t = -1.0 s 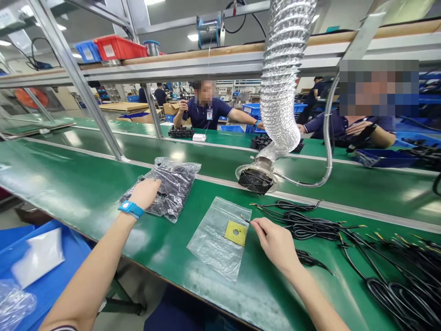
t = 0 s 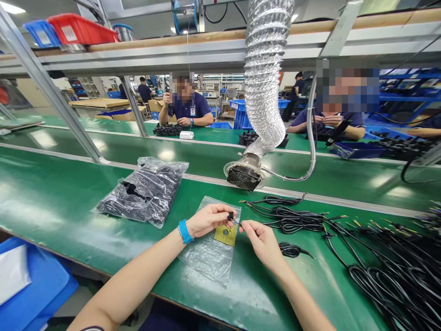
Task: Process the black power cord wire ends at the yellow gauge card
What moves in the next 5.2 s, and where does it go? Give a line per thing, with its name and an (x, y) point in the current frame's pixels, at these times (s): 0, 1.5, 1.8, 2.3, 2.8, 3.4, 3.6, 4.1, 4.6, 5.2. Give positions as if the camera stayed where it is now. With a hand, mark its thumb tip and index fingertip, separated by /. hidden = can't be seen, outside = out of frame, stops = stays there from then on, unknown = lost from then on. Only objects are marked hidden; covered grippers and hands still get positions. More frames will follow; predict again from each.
bundled black power cord: (289, 250) (289, 248) (294, 253) (288, 250) (289, 248) (285, 246) (285, 246) (288, 246) (289, 246) (397, 304)
small black strain relief clip: (230, 216) (232, 221) (233, 222) (236, 224) (233, 223) (235, 231) (236, 229) (236, 224) (235, 224) hidden
left hand: (232, 215)/(235, 213) (234, 219)/(238, 220) (235, 222)/(237, 212) (233, 226)/(241, 212) (232, 224)/(234, 206) (233, 232)/(241, 213) (233, 231)/(241, 210) (233, 223)/(235, 204) (234, 226)/(235, 206) (231, 220)/(228, 203)
right hand: (242, 220)/(242, 235) (240, 222)/(240, 237) (242, 224)/(239, 227) (239, 222)/(239, 237) (242, 225)/(237, 228) (240, 230)/(236, 239) (240, 229)/(236, 237) (241, 226)/(236, 225) (237, 226)/(235, 226) (417, 233)/(397, 223)

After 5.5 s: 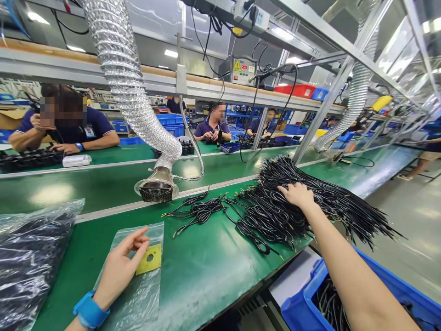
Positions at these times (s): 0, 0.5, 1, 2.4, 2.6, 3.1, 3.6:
bundled black power cord: hidden (203, 212) (205, 209) (200, 238) (201, 237) (197, 239) (198, 239)
left hand: (148, 241)/(147, 228) (124, 228)/(127, 222) outside (113, 220)/(113, 215) (129, 223)/(128, 221) (148, 235)/(151, 222) (149, 235)/(155, 223)
right hand: (284, 184)/(292, 185) (206, 205)/(202, 199) (206, 198)/(203, 196) (161, 254)/(157, 257) (164, 256)/(162, 261) (162, 231)/(159, 238) (161, 229)/(161, 240)

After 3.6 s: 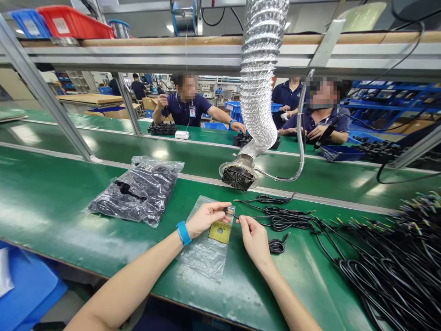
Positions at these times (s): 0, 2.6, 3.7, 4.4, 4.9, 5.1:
bundled black power cord: hidden hidden hidden (288, 218) (292, 223) (300, 220)
small black strain relief clip: (225, 211) (235, 219) hidden hidden hidden hidden
right hand: (241, 214)/(234, 223) (237, 223)/(231, 220) unknown

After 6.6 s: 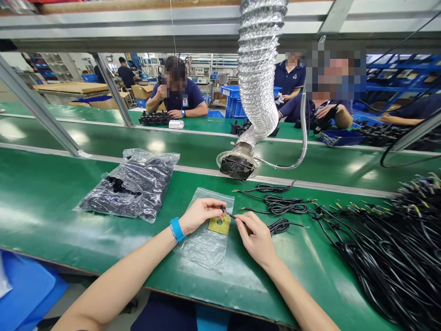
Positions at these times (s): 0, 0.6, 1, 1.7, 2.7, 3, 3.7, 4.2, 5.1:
bundled black power cord: (278, 226) (280, 227) (276, 225) (276, 224) (272, 223) (276, 223) (364, 259) hidden hidden
bundled black power cord: hidden hidden hidden hidden hidden hidden hidden (290, 208) (288, 229)
small black strain relief clip: (223, 209) (223, 211) (231, 222) (232, 222) (233, 224) (239, 218) hidden hidden hidden
left hand: (226, 212)/(227, 205) (227, 216)/(227, 210) (233, 222)/(234, 222) (234, 223)/(235, 222) (237, 225)/(237, 223) (235, 228)/(237, 211) (225, 218)/(224, 216) (132, 191)/(134, 196) (132, 189)/(134, 185)
right hand: (238, 219)/(231, 217) (238, 220)/(231, 218) (238, 220)/(233, 225) (238, 220)/(234, 229) (237, 221)/(232, 231) (246, 219)/(239, 223) (354, 218)/(356, 226) (264, 207)/(263, 198) (245, 227)/(248, 233)

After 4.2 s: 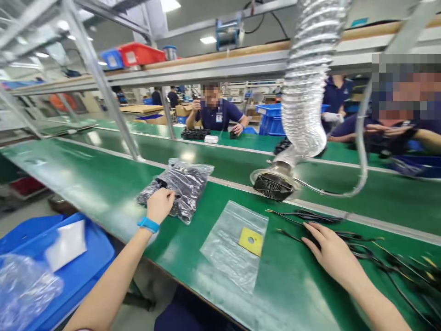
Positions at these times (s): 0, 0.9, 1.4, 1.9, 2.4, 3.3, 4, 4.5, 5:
bundled black power cord: (345, 245) (342, 271) (323, 271) (334, 278) (337, 278) (342, 287) (332, 280) stops
small black strain relief clip: hidden hidden hidden hidden (260, 229) (259, 229) (262, 242) (266, 248) (266, 248)
left hand: (177, 193)/(177, 198) (175, 192)/(177, 189) (176, 189)/(177, 185) (217, 195)/(219, 189) (266, 232)/(265, 227) (264, 231)/(263, 227) (267, 244)/(270, 241) (270, 253)/(272, 248) (272, 254)/(276, 250)
right hand: (308, 236)/(306, 225) (283, 252)/(287, 260) (265, 247)/(261, 249) (272, 246)/(265, 243) (279, 244)/(273, 243) (281, 248)/(272, 238) (274, 247)/(267, 257) (273, 248)/(268, 261) (271, 247)/(267, 262)

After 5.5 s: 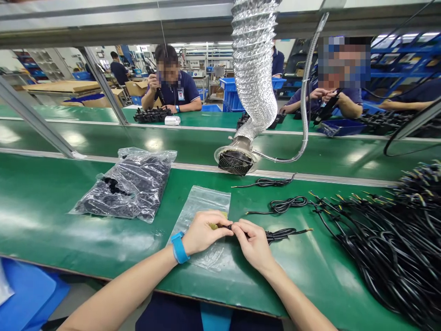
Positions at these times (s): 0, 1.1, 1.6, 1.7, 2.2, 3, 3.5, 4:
bundled black power cord: (280, 235) (370, 254) hidden hidden hidden hidden hidden hidden
bundled black power cord: (287, 204) (287, 204) (287, 204) (294, 204) (288, 221) (273, 222) (283, 224) (283, 223)
left hand: (236, 230)/(234, 228) (223, 214)/(223, 211) unknown
right hand: (233, 222)/(234, 240) (372, 207)/(372, 216) (254, 215)/(256, 215) (256, 212)/(257, 214) (245, 215)/(238, 215) (231, 224)/(227, 227) (246, 212)/(240, 216) (243, 212)/(238, 219)

